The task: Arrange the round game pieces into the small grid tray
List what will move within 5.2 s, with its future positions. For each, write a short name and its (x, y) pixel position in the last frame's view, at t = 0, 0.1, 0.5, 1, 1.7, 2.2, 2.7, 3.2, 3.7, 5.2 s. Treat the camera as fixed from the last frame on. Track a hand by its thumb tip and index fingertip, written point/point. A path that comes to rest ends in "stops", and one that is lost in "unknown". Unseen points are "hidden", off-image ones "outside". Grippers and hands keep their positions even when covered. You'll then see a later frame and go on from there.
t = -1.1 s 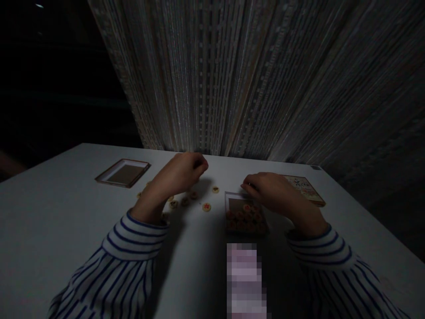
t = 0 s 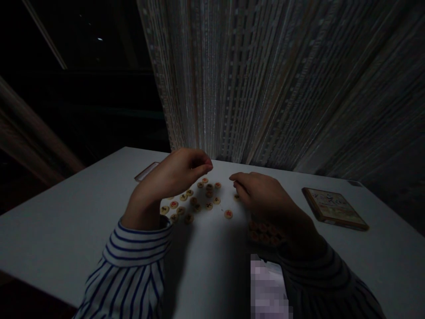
round wooden chess piece with red character: (174, 205) (174, 205) hidden hidden (174, 202) (177, 191) (189, 194) (197, 196) (213, 194) (246, 210)
left hand: (214, 168)/(210, 171) (213, 168)/(210, 172) (183, 179)/(185, 181) (172, 203)/(178, 199) (174, 201)/(177, 199) (176, 193)/(180, 186) (189, 198)/(193, 189) (199, 201)/(201, 193) (217, 200)/(214, 192) (257, 216)/(247, 209)
right hand: (238, 185)/(230, 180) (236, 186)/(229, 181) (227, 191)/(223, 191) (210, 201)/(208, 201) (203, 206)/(203, 210) (208, 202)/(206, 201) (223, 197)/(219, 196) (234, 200)/(230, 196) (250, 195)/(242, 188) (269, 208)/(262, 206)

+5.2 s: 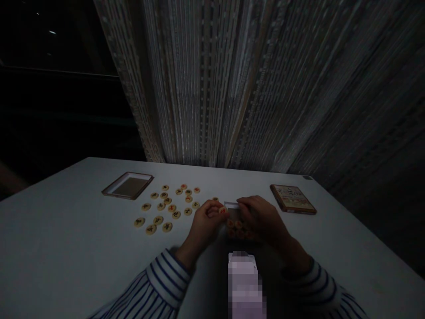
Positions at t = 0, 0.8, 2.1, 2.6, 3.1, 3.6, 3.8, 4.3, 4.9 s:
round wooden chess piece with red character: (222, 210) (228, 212) (234, 215) (245, 208) (241, 211) (237, 212) (237, 213) stops
left hand: (231, 214)/(222, 208) (229, 209)/(227, 209) (233, 213)/(234, 213) (226, 212)/(227, 210) (225, 217)/(228, 212) stops
right hand: (241, 205)/(235, 204) (240, 215)/(236, 215) (234, 218)/(230, 214) (246, 214)/(242, 206) (242, 214)/(239, 209) (238, 214)/(238, 215) (237, 214)/(236, 214) (237, 215)/(236, 216) (240, 216)/(235, 214)

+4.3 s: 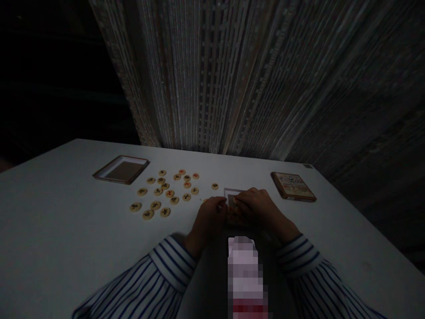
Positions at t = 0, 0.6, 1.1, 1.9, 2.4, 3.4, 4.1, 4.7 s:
left hand: (224, 205)/(227, 201) (223, 205)/(227, 200) (223, 205)/(226, 200) (223, 205)/(227, 200) (223, 205)/(226, 200) (203, 189)/(204, 185) (205, 191)/(206, 187) (207, 197)/(207, 189)
right hand: (237, 202)/(236, 202) (240, 202)/(235, 200) (240, 206)/(234, 203) (241, 207)/(236, 207) (248, 200)/(241, 196) (257, 198)/(256, 194) (258, 199)/(255, 195) (259, 194)/(256, 192)

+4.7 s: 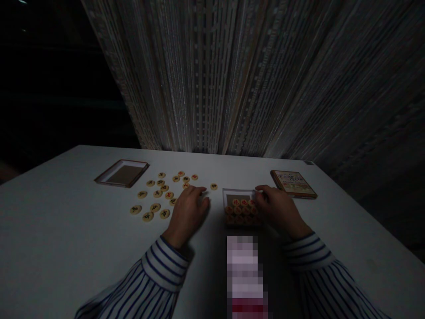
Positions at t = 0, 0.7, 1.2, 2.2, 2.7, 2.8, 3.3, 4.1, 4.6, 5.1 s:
round wooden chess piece with red character: (207, 204) (208, 205) (210, 202) (216, 201) (215, 200) (216, 200) (221, 204) (226, 205) (228, 204) (234, 196)
left hand: (206, 198)/(206, 189) (207, 205)/(210, 201) (210, 204)/(213, 197) (222, 203)/(219, 198) (221, 205)/(217, 198) (221, 204)/(218, 199) (222, 201)/(224, 199) (225, 204)/(225, 202) (225, 201)/(227, 199) (220, 201)/(224, 200)
right hand: (257, 193)/(255, 191) (249, 196)/(246, 194) (248, 198)/(246, 195) (247, 198)/(244, 196) (247, 198)/(244, 198) (247, 198)/(243, 197) (238, 204)/(237, 207) (231, 211)/(224, 202) (229, 207)/(227, 203) (235, 200)/(231, 194)

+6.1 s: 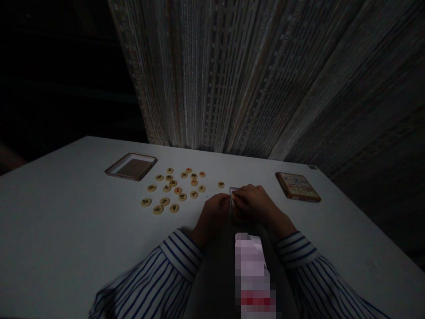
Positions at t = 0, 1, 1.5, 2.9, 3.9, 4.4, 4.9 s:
left hand: (228, 200)/(234, 199) (228, 200)/(233, 200) (228, 200)/(233, 200) (231, 200)/(231, 205) (230, 196)/(230, 199) (224, 191)/(225, 193) (219, 182)/(218, 183)
right hand: (234, 198)/(234, 198) (239, 201)/(234, 202) (239, 200)/(234, 200) (260, 192)/(254, 190) (259, 189)/(253, 186) (240, 151)/(235, 152) (236, 154)/(232, 156)

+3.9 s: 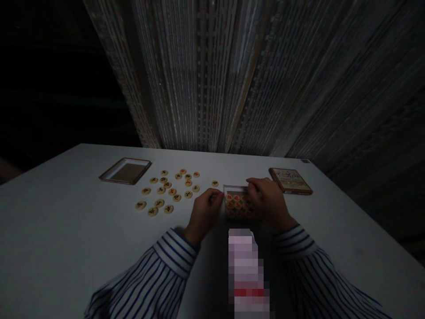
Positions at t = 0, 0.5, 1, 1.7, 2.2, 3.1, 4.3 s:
round wooden chess piece with red character: (183, 172) (183, 172) (183, 172) (183, 172) (182, 170) (181, 150) (225, 163)
left hand: (222, 194)/(222, 197) (216, 189)/(217, 191) (210, 181)/(210, 182) (178, 164)/(178, 159) (184, 170)/(185, 170) (182, 150)/(182, 143) (226, 169)/(228, 158)
right hand: (249, 185)/(244, 183) (228, 149)/(224, 150) (225, 153)/(221, 155) (215, 163)/(213, 161) (208, 165)/(206, 163) (211, 160)/(209, 158) (231, 161)/(227, 164)

